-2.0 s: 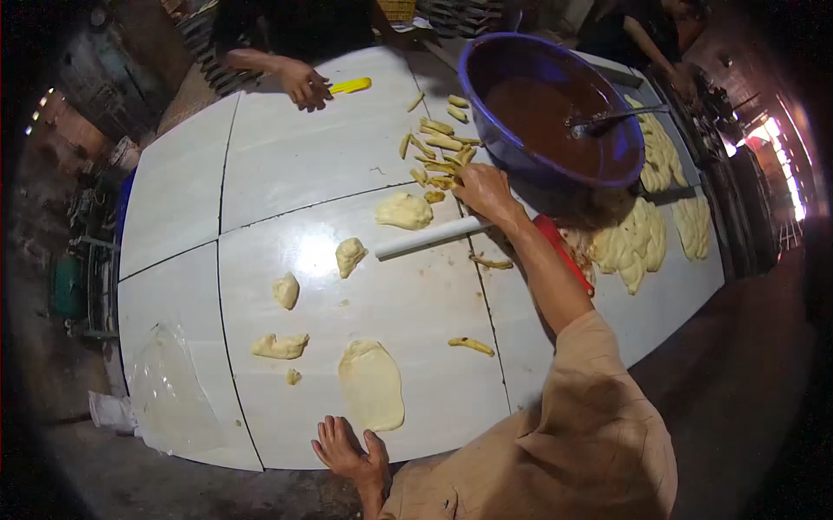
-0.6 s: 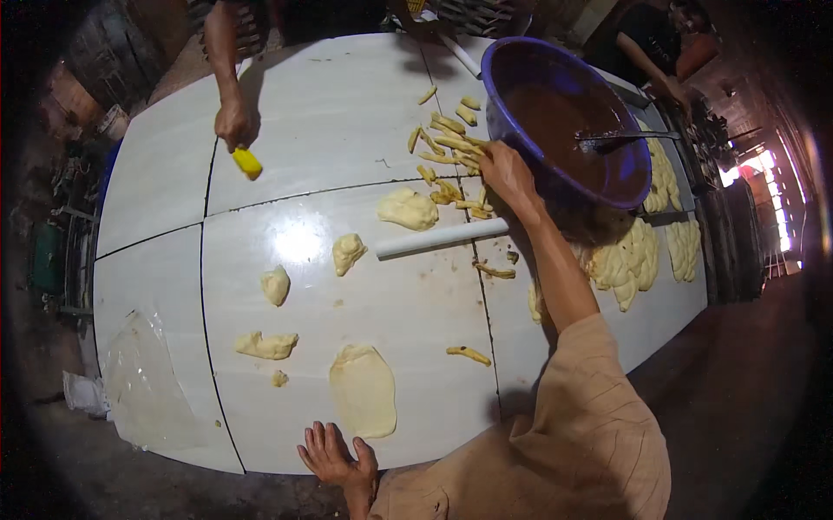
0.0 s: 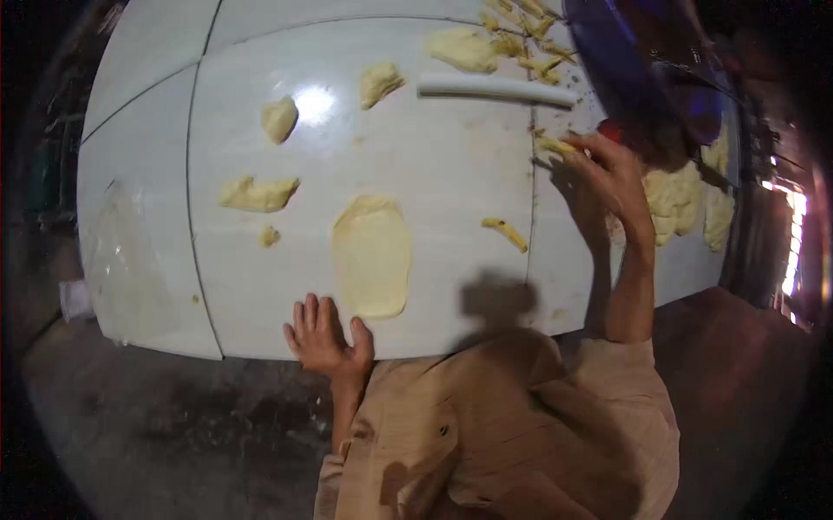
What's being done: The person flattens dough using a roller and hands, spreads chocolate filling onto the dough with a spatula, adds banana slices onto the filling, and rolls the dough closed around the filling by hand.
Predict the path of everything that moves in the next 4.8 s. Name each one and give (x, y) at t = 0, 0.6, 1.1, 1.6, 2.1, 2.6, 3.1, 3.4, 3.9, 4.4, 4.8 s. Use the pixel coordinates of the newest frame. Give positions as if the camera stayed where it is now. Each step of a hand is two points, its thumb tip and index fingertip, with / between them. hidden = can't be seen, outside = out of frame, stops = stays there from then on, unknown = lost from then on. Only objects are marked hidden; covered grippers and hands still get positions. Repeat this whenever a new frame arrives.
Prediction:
red spatula: (612, 130) (612, 130) (599, 149) (687, 130) (577, 36) (584, 45) (605, 63) (582, 47) (606, 55) (612, 74) (622, 66)
banana slice: (556, 146) (525, 223) stops
left hand: (353, 316)/(325, 294) (356, 321)/(350, 298) (352, 321)/(346, 298) (365, 333)/(342, 304) (362, 338)/(342, 309) (355, 343)/(335, 315) (356, 341)/(339, 313) (355, 339)/(340, 311) (353, 339)/(340, 310) (355, 339)/(340, 310) (355, 331)/(341, 304)
right hand: (569, 148)/(568, 133) (578, 225)/(581, 219) (603, 178)/(612, 171) (690, 165)/(692, 153) (618, 49)/(606, 36) (610, 56)/(602, 43) (629, 74)/(615, 68) (607, 55)/(600, 45) (625, 67)/(616, 58) (632, 85)/(619, 77) (641, 81)/(627, 76)

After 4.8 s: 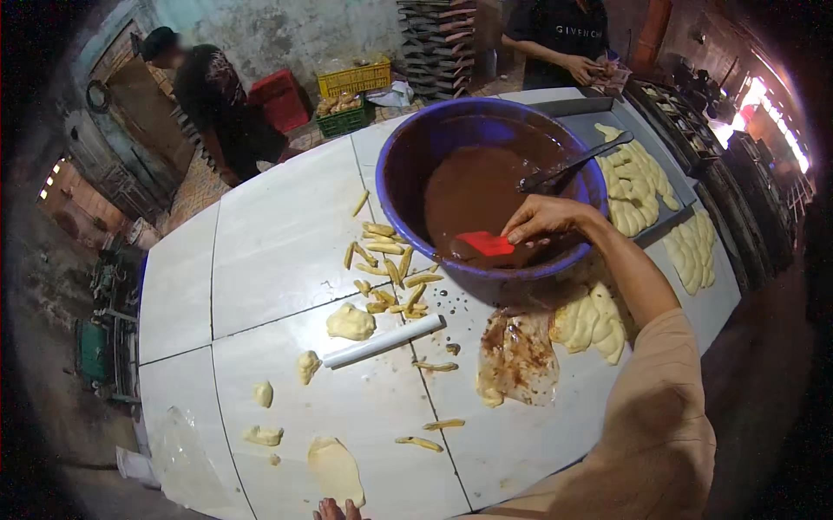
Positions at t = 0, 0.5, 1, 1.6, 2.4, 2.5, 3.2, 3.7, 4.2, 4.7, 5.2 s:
red spatula: (487, 243) (438, 333) (367, 473) (369, 475) (392, 425) (432, 333) (490, 244) (487, 239) (364, 455) (365, 472) (404, 432)
left hand: (366, 518)/(349, 500) (386, 518)/(372, 504) (381, 507)/(372, 496) (392, 493)/(357, 467) (388, 504)/(358, 478) (379, 506)/(352, 484) (371, 511)/(348, 493) (373, 508)/(350, 489) (385, 502)/(347, 487) (393, 495)/(357, 469) (391, 502)/(356, 475)
right hand: (508, 242)/(504, 241) (464, 329)/(456, 317) (390, 473)/(384, 461) (390, 484)/(396, 474) (418, 432)/(422, 424) (454, 358)/(456, 347) (508, 245)/(508, 236) (513, 242)/(513, 239) (388, 446)/(383, 433) (388, 478)/(391, 469) (422, 448)/(426, 442)

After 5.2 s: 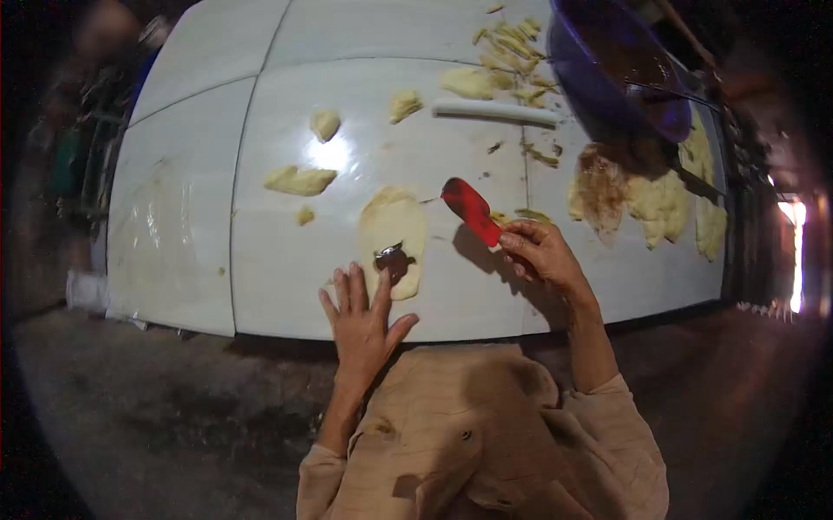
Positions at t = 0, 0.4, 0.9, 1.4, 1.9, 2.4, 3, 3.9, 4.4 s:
red spatula: (476, 216) (656, 130) (641, 151) (612, 194) stops
banana slice: (532, 214) (532, 214) (532, 214) (532, 214) (523, 219) (520, 224) (498, 228) (445, 242) (385, 274)
banana slice with dark spot: (500, 217) (500, 217) (500, 217) (500, 217) (500, 217) (497, 225) (495, 235) (445, 245) (385, 277)
left hand: (411, 316)/(382, 270) (396, 316)/(378, 284) (388, 322)/(381, 305) (469, 240)/(473, 211) (488, 224)/(501, 205) (490, 224)/(497, 217) (471, 236)/(476, 226) (422, 250)/(424, 240) (374, 280)/(375, 263)
right hand: (501, 234)/(495, 235) (660, 153)/(661, 134) (648, 176)/(649, 174) (537, 237)/(545, 217) (524, 230)/(525, 223) (518, 236)/(519, 226) (495, 245)/(502, 229) (459, 255)/(458, 238) (399, 282)/(396, 266)

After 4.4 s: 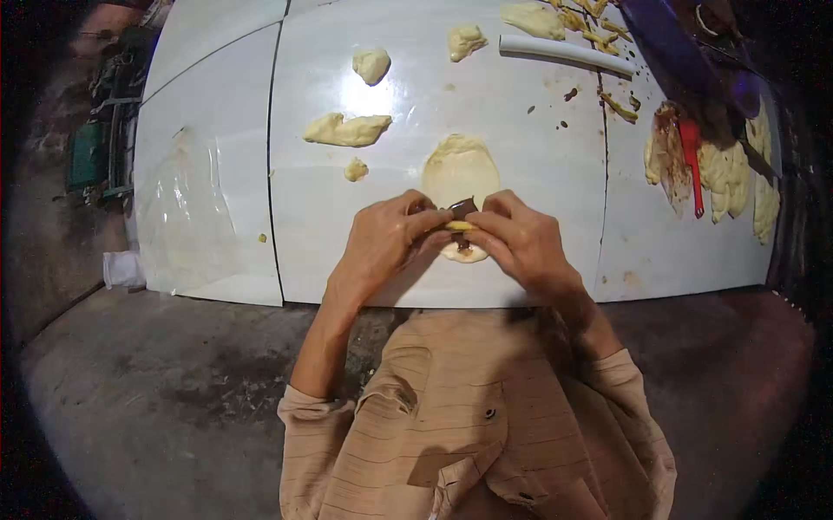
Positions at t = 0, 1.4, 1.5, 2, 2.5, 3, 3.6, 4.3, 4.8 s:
flattened dough wrapper: (459, 190) (459, 198) (462, 198) (460, 187) (463, 183) (461, 179) (462, 176) (459, 174) (459, 165)
left hand: (447, 231)/(448, 210) (436, 258)/(446, 243) (436, 257)/(446, 244) (419, 207)/(419, 195) (451, 228)/(443, 208) (437, 221)/(438, 204) (437, 209)/(442, 162) (439, 223)/(446, 198) (433, 203)/(434, 182)
right hand: (474, 233)/(472, 214) (491, 259)/(488, 235) (490, 257)/(489, 238) (498, 209)/(498, 195) (488, 225)/(490, 210) (489, 223)/(487, 198) (491, 195)/(485, 154) (494, 223)/(486, 200) (496, 207)/(493, 178)

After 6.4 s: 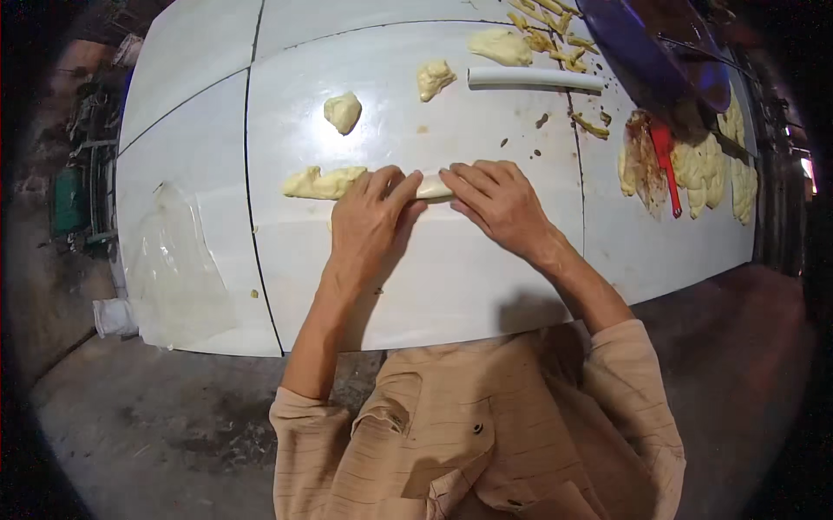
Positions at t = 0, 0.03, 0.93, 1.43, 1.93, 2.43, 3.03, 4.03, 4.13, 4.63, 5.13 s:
flattened dough wrapper: (433, 187) (434, 187) (586, 231) (554, 220) (563, 226) stops
elongated dough piece: (323, 183) (323, 183) (323, 183) (323, 183) (331, 182) (335, 190) (364, 176) (460, 178) (462, 186) (468, 207) (458, 212)
left hand: (416, 203)/(415, 176) (417, 199)/(416, 176) (531, 234)/(549, 215) (520, 238)/(524, 203) (315, 198)/(295, 168) (314, 190)/(310, 179) (348, 186)/(349, 174) (204, 273)/(176, 271) (210, 282)/(185, 278) (218, 297)/(200, 290) (227, 293)/(199, 279)
right hand: (465, 197)/(449, 168) (462, 194)/(448, 166) (583, 239)/(581, 214) (566, 227)/(563, 199) (384, 194)/(366, 161) (344, 207)/(347, 175) (348, 179)/(359, 176) (470, 148)/(462, 143) (457, 166)/(456, 154) (451, 190)/(453, 189) (467, 189)/(459, 181)

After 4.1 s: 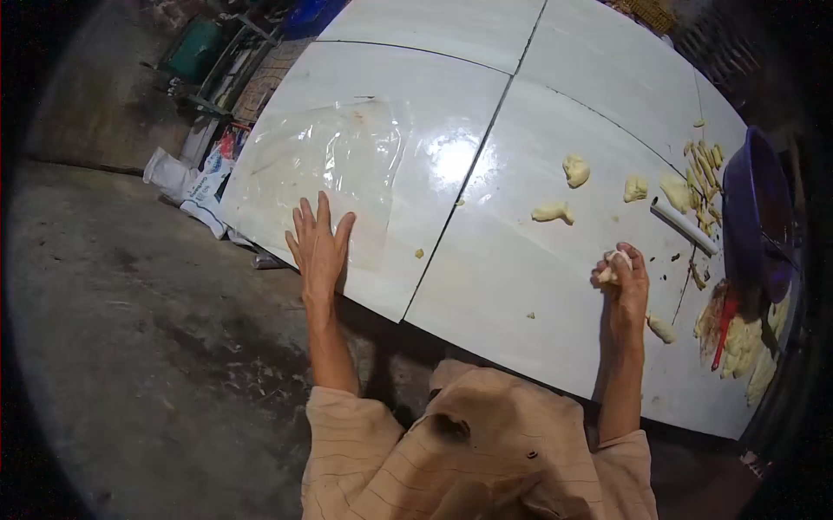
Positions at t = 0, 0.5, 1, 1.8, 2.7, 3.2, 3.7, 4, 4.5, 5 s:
elongated dough piece: (613, 266) (610, 283) (598, 283) (611, 332) (673, 269) stops
clear plastic sheet: (325, 175) (325, 175) (325, 175) (325, 175) (357, 183) (506, 151) (641, 328) (606, 281) (587, 327) (574, 350)
left hand: (343, 212)/(315, 191) (341, 230)/(325, 211) (350, 232)/(331, 202) (451, 251)/(414, 220) (276, 236)/(271, 245) (582, 278)/(579, 237) (565, 341)/(537, 278) (538, 335)/(525, 313) (524, 298)/(510, 288) (542, 404)/(515, 352)
right hand: (617, 251)/(614, 243) (603, 265)/(601, 266) (611, 270)/(604, 262) (621, 325)/(611, 313) (596, 271)/(599, 248) (528, 329)/(625, 224) (632, 398)/(629, 369) (597, 340)/(605, 304) (596, 389)/(591, 369) (557, 418)/(548, 408)

